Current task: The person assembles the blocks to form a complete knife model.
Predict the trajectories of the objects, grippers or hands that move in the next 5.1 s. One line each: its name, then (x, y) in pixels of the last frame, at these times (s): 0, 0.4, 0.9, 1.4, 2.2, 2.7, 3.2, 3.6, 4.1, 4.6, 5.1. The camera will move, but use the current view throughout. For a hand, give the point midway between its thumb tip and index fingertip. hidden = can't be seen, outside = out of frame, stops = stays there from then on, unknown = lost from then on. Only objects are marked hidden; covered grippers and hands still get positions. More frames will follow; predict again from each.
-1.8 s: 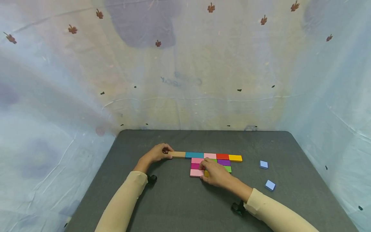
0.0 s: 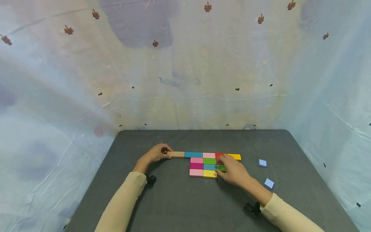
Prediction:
small light blue square block: (269, 184) (269, 184) (269, 184) (269, 184) (270, 184) (260, 174) (247, 166) (239, 163) (234, 162) stops
right hand: (214, 170) (232, 169) (250, 173) (260, 181) (267, 185) (257, 176) (245, 168) (237, 164) (231, 164) stops

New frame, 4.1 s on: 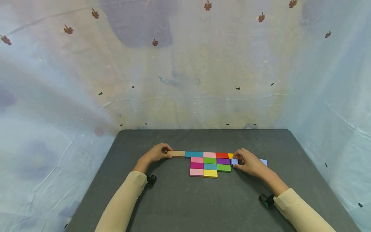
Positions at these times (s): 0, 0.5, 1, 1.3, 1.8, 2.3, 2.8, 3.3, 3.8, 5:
small light blue square block: (264, 162) (264, 162) (264, 162) (264, 162) (264, 162) (264, 162) (264, 163) (260, 163) (249, 165) (223, 174)
right hand: (232, 163) (230, 163) (231, 163) (238, 163) (250, 163) (259, 164) (262, 164) (258, 165) (247, 166) (221, 176)

